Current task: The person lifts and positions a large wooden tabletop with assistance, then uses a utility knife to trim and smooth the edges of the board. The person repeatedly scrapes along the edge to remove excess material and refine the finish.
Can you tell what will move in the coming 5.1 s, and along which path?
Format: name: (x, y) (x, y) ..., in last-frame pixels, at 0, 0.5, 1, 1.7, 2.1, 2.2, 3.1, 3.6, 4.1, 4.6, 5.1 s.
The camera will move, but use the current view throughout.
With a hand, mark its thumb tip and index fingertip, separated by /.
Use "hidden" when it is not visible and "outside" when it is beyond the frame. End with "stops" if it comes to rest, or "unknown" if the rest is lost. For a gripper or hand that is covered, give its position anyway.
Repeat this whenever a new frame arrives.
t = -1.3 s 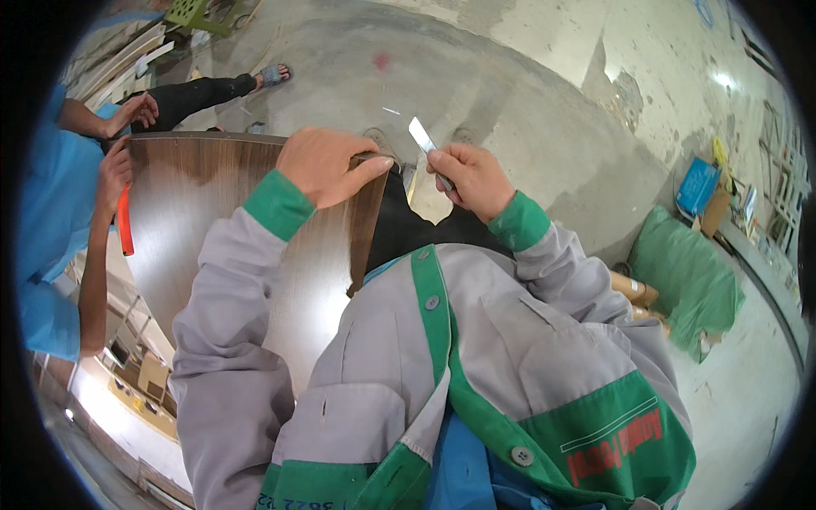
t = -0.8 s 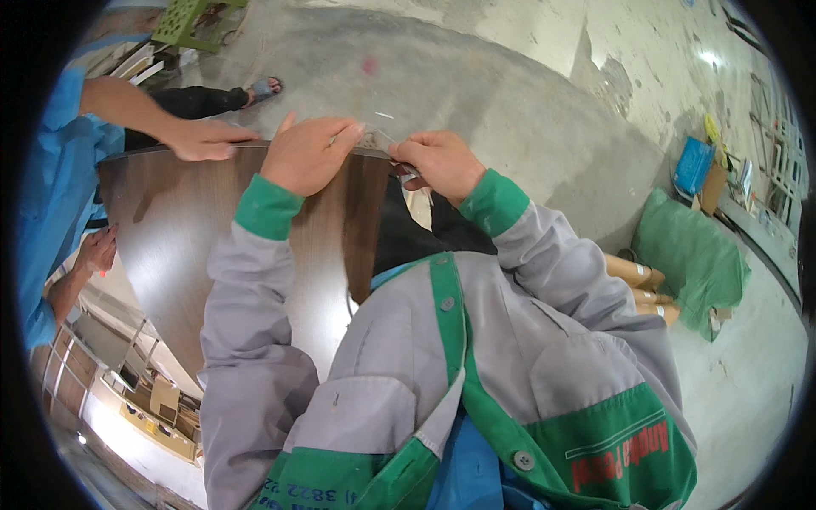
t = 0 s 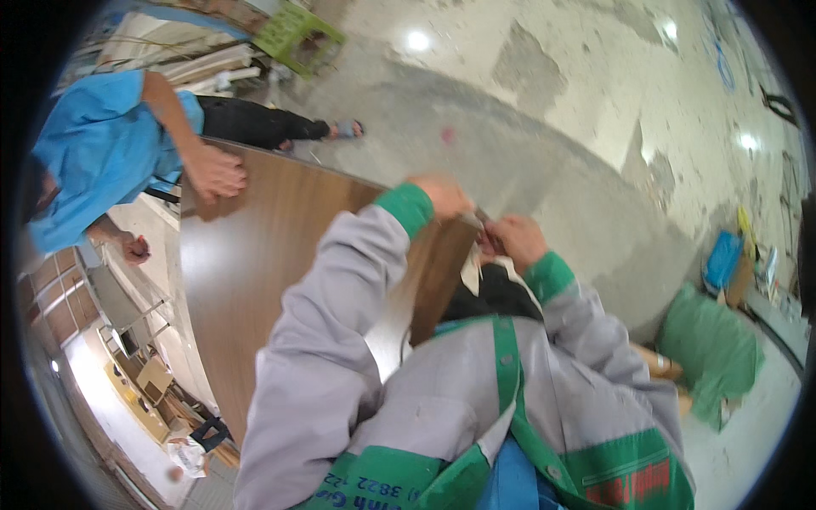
flat metal knife blade: (488, 226) (509, 238) (517, 233) (506, 235) (509, 237) (511, 240) (439, 234) (484, 246) (469, 224) (494, 268) (517, 237)
left hand: (475, 204)/(454, 205) (484, 232)/(469, 226) (488, 241)/(481, 232) (476, 232)/(473, 228) (470, 222)/(467, 219) (467, 228)/(464, 223) (438, 243)/(434, 237) (475, 256)/(474, 249) (464, 243)/(464, 236) (475, 266)/(475, 252) (467, 214)/(457, 202)
right hand: (487, 224)/(484, 232) (510, 223)/(500, 239) (519, 232)/(509, 243) (513, 236)/(502, 243) (512, 240)/(502, 244) (513, 243)/(504, 247) (466, 216)/(452, 216) (494, 223)/(484, 223) (504, 221)/(494, 220) (516, 255)/(508, 249) (524, 250)/(522, 244)

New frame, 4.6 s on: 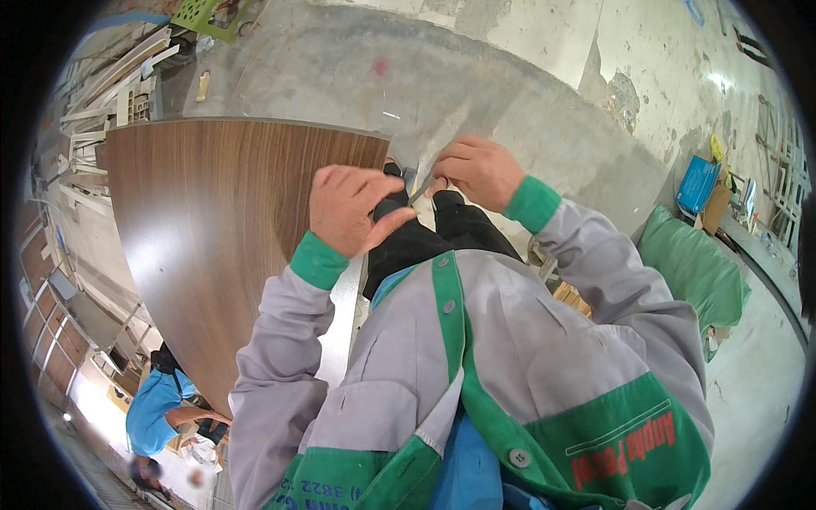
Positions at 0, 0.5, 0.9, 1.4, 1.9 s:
flat metal knife blade: (422, 189) (446, 149) (439, 106) (301, 107) hidden
left hand: (392, 187)/(389, 170) (378, 131)/(369, 120) (367, 178)/(319, 133) (432, 203)/(423, 156) (292, 200)/(252, 215)
right hand: (447, 170)/(436, 164) (456, 163)/(454, 158) (429, 126)/(434, 125) (325, 97)/(301, 102) (384, 126)/(366, 144)

